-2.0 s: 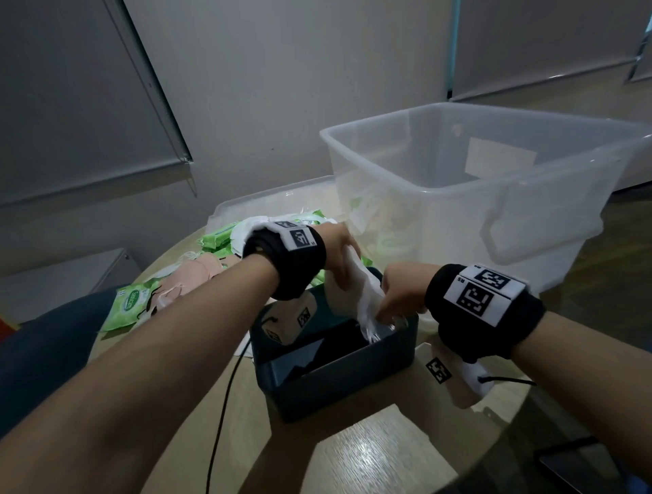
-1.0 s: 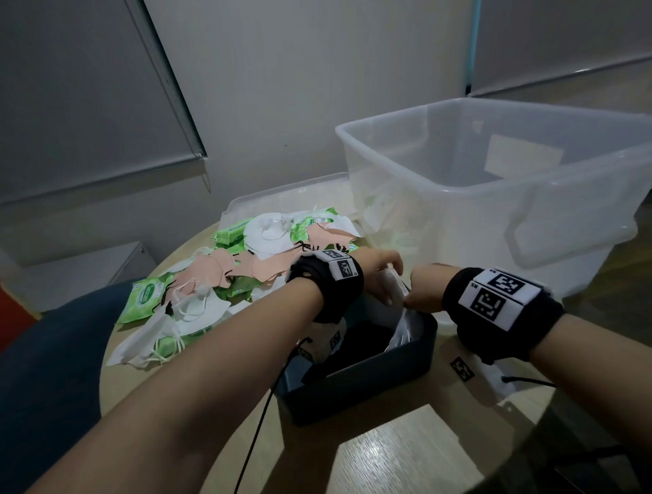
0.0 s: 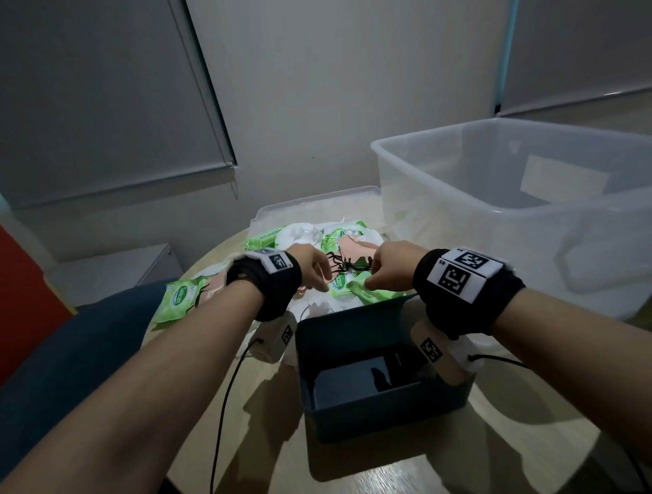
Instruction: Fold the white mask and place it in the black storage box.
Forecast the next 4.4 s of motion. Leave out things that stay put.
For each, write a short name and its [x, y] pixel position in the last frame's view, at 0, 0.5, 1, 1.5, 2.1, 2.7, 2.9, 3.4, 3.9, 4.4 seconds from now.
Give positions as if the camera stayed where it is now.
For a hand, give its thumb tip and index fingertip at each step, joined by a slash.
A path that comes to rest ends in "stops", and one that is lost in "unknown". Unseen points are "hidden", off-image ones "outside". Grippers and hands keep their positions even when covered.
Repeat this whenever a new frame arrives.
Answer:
white face mask: [318, 306] [326, 307] [314, 262] [348, 250] [347, 265] [349, 252] [356, 256] [370, 260] [373, 264] [390, 270]
white face mask: hidden hidden hidden hidden hidden hidden [298, 315] [303, 313] [313, 256] [352, 237]
left hand: [327, 289]/[329, 279] [326, 313]/[333, 306] [332, 226]/[321, 229] [331, 221]/[321, 211] [350, 231]/[357, 229] [342, 232]/[336, 235] [318, 303]/[329, 282] [319, 307]/[313, 302] [308, 225]/[309, 223] [323, 223]/[329, 209]
right hand: [362, 282]/[373, 279] [343, 289]/[351, 290] [321, 272]/[341, 241] [354, 240]/[360, 239] [371, 226]/[341, 230] [353, 245]/[357, 243] [370, 250]/[382, 248] [363, 251]/[373, 253] [386, 256]/[377, 254] [400, 265]/[390, 258]

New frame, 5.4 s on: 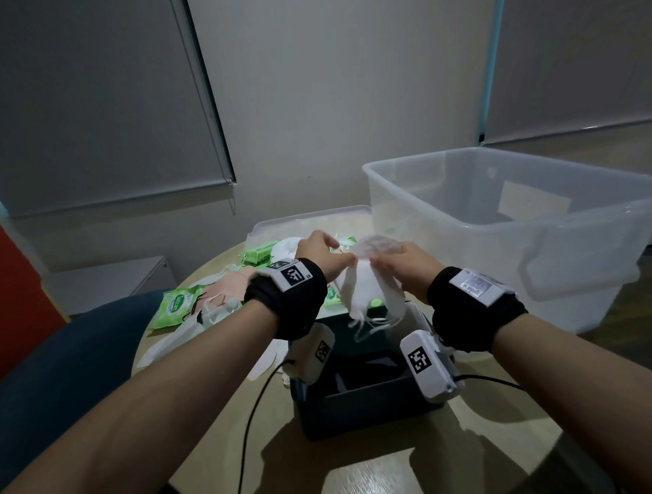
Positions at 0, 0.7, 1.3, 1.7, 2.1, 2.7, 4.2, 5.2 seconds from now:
white face mask: [370, 279] [366, 259] [363, 251] [354, 254] [356, 250] [359, 255] [361, 286] [377, 277]
white face mask: [362, 279] [361, 262] [366, 267] [359, 270] [364, 264] hidden hidden hidden
white face mask: hidden hidden [309, 314] [309, 315] [305, 295] [341, 253] [360, 290] [376, 279]
left hand: [355, 253]/[340, 248] [339, 237]/[349, 244] [316, 301]/[330, 289] [304, 314]/[312, 301] [306, 275]/[304, 273] [326, 227]/[330, 230] [384, 216]/[371, 235] [367, 270]/[373, 251]
right hand: [370, 260]/[365, 263] [345, 253]/[358, 262] [374, 262]/[372, 265] [370, 269]/[375, 271] [371, 263]/[375, 264] [363, 256]/[369, 262] [361, 264]/[356, 273] [366, 279]/[364, 272]

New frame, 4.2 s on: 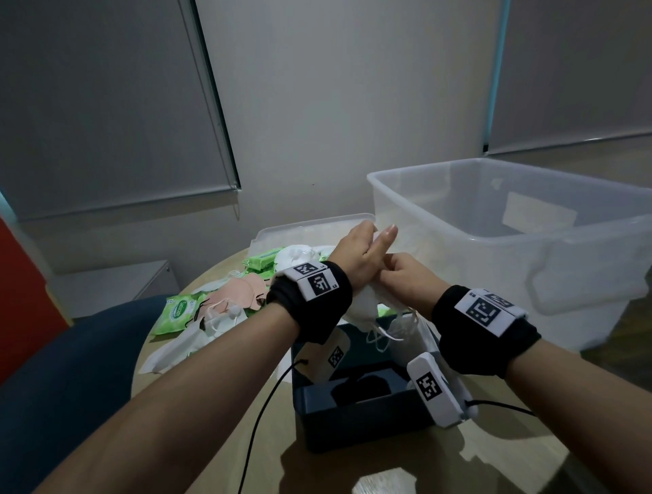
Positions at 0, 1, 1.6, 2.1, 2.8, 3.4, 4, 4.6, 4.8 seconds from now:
white face mask: [369, 300] [385, 290] [402, 349] [408, 352] [411, 352] [390, 398] stops
white face mask: [365, 300] [381, 290] [398, 348] [405, 352] [407, 352] hidden hidden hidden hidden
white face mask: hidden hidden hidden hidden [305, 322] [305, 322] [311, 325] [292, 285] [308, 281]
left hand: [390, 227]/[377, 245] [372, 280]/[378, 261] [374, 331]/[375, 324] [393, 341]/[380, 327] [395, 305]/[395, 300] [325, 289]/[324, 282] [317, 339]/[311, 316] [300, 259]/[296, 267] [319, 259]/[308, 260]
right hand: [366, 274]/[361, 283] [371, 289]/[368, 283] [417, 309]/[416, 312] [429, 332]/[425, 334] [424, 325]/[425, 333] [369, 293]/[376, 289] [341, 317]/[338, 308] [344, 337]/[333, 333] [333, 346]/[322, 342]

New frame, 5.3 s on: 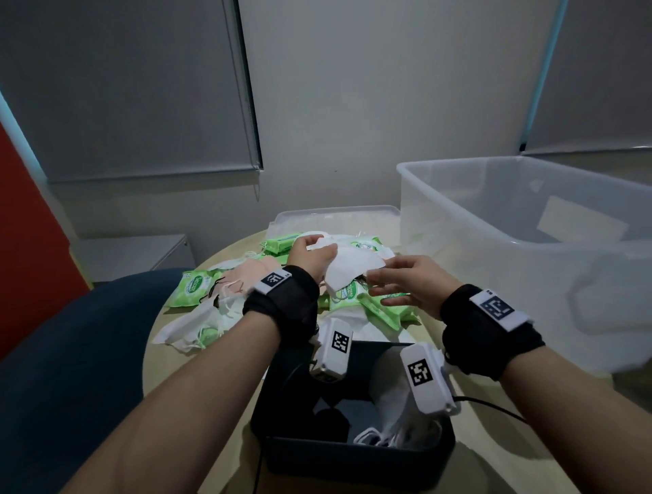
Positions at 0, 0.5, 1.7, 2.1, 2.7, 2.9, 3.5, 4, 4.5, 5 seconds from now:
white face mask: [351, 265] [365, 270] [396, 269] [404, 261] [403, 265] [409, 266] [411, 254] [395, 244] [395, 238] [393, 272]
white face mask: hidden [343, 322] [351, 322] [338, 272] [344, 266] [351, 267] [370, 257] [387, 244] [390, 239] [390, 273]
left hand: [335, 247]/[326, 239] [353, 263]/[349, 266] [353, 309]/[352, 307] [344, 256]/[346, 255] [360, 242]/[361, 230] [346, 227]/[362, 233] [368, 242]/[360, 238] [370, 225]/[366, 228] [378, 225]/[380, 227] [326, 307]/[333, 298]
right hand: [365, 277]/[369, 273] [375, 272]/[380, 270] [405, 269]/[410, 274] [415, 263]/[407, 258] [403, 262]/[402, 258] [411, 260]/[401, 254] [416, 255]/[400, 243] [411, 216]/[389, 222] [400, 245]/[382, 233] [395, 266]/[388, 260]

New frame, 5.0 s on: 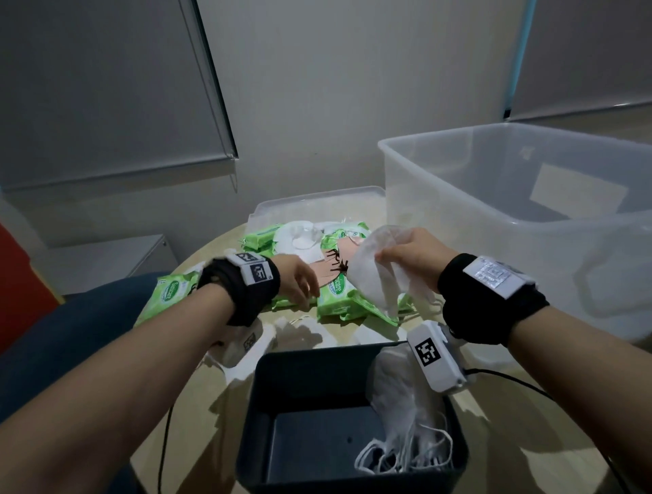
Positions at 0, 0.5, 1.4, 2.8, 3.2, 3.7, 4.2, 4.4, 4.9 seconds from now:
white face mask: [380, 270] [378, 274] [397, 265] [386, 246] [392, 258] [398, 276] [402, 276] [410, 270] [390, 258]
white face mask: [301, 335] [315, 336] [331, 245] [382, 248] [390, 257] [398, 273] [402, 273] [410, 269] hidden
white face mask: [375, 333] [375, 333] [375, 333] [375, 333] [375, 333] [375, 333] [374, 329] [360, 285] [360, 268]
left hand: [312, 307]/[319, 296] [300, 354]/[310, 323] [335, 235]/[335, 218] [371, 197]/[359, 233] [376, 218]/[373, 253] [369, 338]/[377, 325] [361, 330]/[357, 328] [354, 295]/[339, 290] [372, 284]/[364, 264]
right hand: [383, 258]/[374, 253] [380, 262]/[374, 261] [381, 261]/[377, 259] [366, 217]/[359, 232] [382, 252]/[387, 256] [391, 274]/[394, 269] [397, 272]/[401, 271] [407, 266]/[407, 267] [363, 261]/[373, 256]

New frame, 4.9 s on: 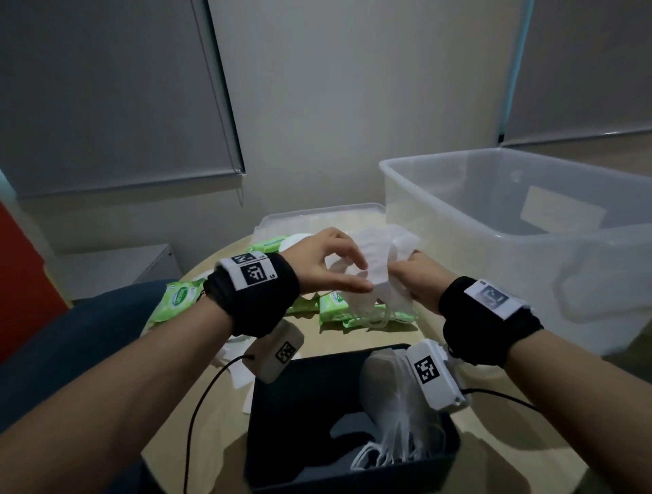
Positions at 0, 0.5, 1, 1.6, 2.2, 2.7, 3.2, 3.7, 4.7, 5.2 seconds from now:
white face mask: [389, 267] [359, 274] [353, 277] [357, 268] [355, 291] [350, 309] [359, 295] [358, 282] [370, 295] [365, 325]
white face mask: [362, 273] [342, 269] [347, 276] [354, 270] [352, 293] [348, 313] [357, 299] [356, 286] [368, 300] [363, 331]
left hand: [372, 288]/[365, 271] [333, 236]/[331, 234] [350, 230]/[353, 219] [345, 221]/[355, 223] [385, 224]/[378, 245] [338, 290]/[349, 278] [396, 273]/[386, 260] [384, 270]/[383, 245] [374, 261]/[386, 248] [354, 293]/[359, 289]
right hand: [365, 268]/[373, 265] [356, 272]/[343, 266] [361, 270]/[337, 268] [349, 274]/[347, 272] [356, 259]/[352, 269] [344, 309]/[364, 320] [362, 286]/[345, 280] [363, 275]/[353, 266] [372, 272]/[371, 276] [365, 318]/[378, 325]

